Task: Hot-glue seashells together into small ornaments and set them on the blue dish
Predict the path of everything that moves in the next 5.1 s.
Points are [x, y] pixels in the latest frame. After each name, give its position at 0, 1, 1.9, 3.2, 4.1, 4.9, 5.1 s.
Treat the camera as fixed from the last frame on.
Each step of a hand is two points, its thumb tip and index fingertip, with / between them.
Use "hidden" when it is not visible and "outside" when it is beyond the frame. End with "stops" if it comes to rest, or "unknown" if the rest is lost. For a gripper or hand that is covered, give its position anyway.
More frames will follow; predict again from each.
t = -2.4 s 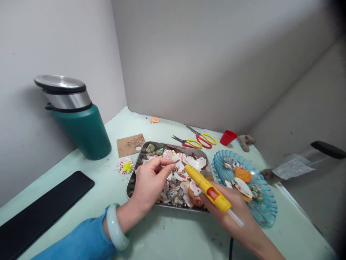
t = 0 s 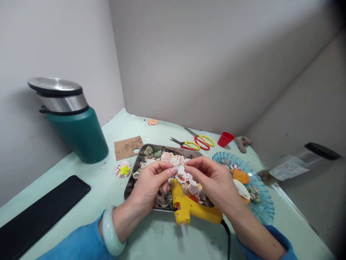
right hand: [186, 167]/[186, 167] [184, 168]/[186, 173] [186, 170]/[186, 172] [185, 172]/[181, 172] [193, 165]/[191, 162] [185, 172]/[183, 173] [186, 172]/[183, 173]

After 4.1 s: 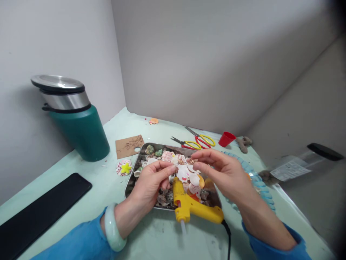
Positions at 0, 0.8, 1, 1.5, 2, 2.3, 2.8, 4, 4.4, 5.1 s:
left hand: [177, 166]/[175, 169] [179, 170]/[176, 171] [179, 170]/[176, 172] [179, 168]/[176, 172] [178, 167]/[176, 175] [177, 166]/[176, 175] [179, 167]/[179, 174] [183, 173]/[178, 168] stops
right hand: [194, 163]/[192, 160] [187, 170]/[184, 172] [187, 171]/[184, 172] [189, 171]/[184, 166] [193, 169]/[188, 164] [191, 171]/[186, 165] [191, 169]/[189, 167] [189, 171]/[183, 169] [189, 172]/[183, 172] [187, 175]/[181, 172]

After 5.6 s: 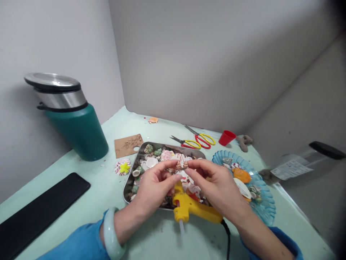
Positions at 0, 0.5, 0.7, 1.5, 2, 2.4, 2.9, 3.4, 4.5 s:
small brown speckled seashell piece: [181, 165] [181, 167] [181, 168] [181, 167] [182, 170] [182, 173] [182, 172] [182, 171] [181, 169]
left hand: [182, 174]/[178, 164] [181, 172]/[179, 166] [181, 172]/[179, 167] [178, 167]/[178, 165] [179, 168]/[178, 171] [179, 171]/[178, 176] [180, 174]/[181, 170] [183, 173]/[179, 169] [178, 167]/[180, 174]
right hand: [188, 170]/[184, 169] [186, 172]/[183, 172] [186, 173]/[183, 173] [187, 173]/[181, 162] [188, 174]/[182, 166] [186, 175]/[182, 170] [187, 173]/[186, 173] stops

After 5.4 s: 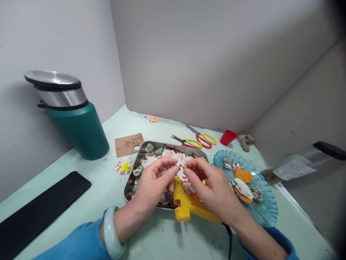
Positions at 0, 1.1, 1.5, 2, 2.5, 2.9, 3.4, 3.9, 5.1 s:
left hand: [180, 167]/[177, 164] [179, 166]/[177, 168] [174, 163]/[174, 169] [176, 164]/[176, 175] [177, 164]/[177, 166] [179, 166]/[180, 168] [180, 168]/[181, 166] [181, 169]/[180, 165] [179, 167]/[177, 171]
right hand: [186, 169]/[186, 174] [186, 171]/[185, 175] [187, 171]/[184, 172] [188, 171]/[186, 176] [187, 173]/[187, 180] [189, 173]/[190, 180] [189, 171]/[189, 178] [186, 171]/[187, 178] [184, 170]/[186, 178]

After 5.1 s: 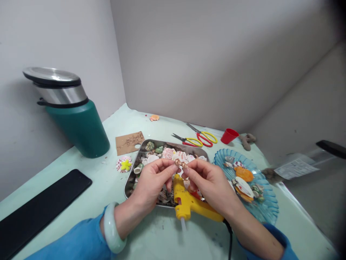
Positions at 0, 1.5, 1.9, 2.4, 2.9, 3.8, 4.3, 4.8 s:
left hand: [180, 166]/[177, 169] [181, 168]/[178, 164] [180, 165]/[178, 165] [181, 167]/[179, 166] [182, 168]/[180, 166] [184, 172]/[183, 164] [181, 168]/[181, 163] [182, 168]/[178, 166]
right hand: [185, 168]/[187, 176] [185, 170]/[190, 180] [188, 169]/[189, 170] [188, 168]/[186, 167] [187, 170]/[185, 166] [188, 170]/[184, 169] [186, 170]/[183, 171] [185, 172]/[181, 168]

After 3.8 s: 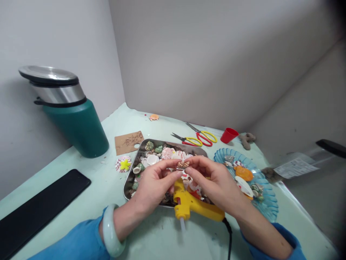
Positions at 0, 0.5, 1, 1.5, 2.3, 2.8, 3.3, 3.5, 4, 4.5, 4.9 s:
right hand: [188, 169]/[184, 168] [185, 170]/[182, 170] [185, 171]/[180, 168] [184, 172]/[180, 171] [185, 174]/[180, 172] [186, 175]/[180, 172] [184, 174]/[180, 172] [184, 174]/[180, 170] [188, 171]/[184, 175] [188, 170]/[181, 167] [188, 170]/[181, 168]

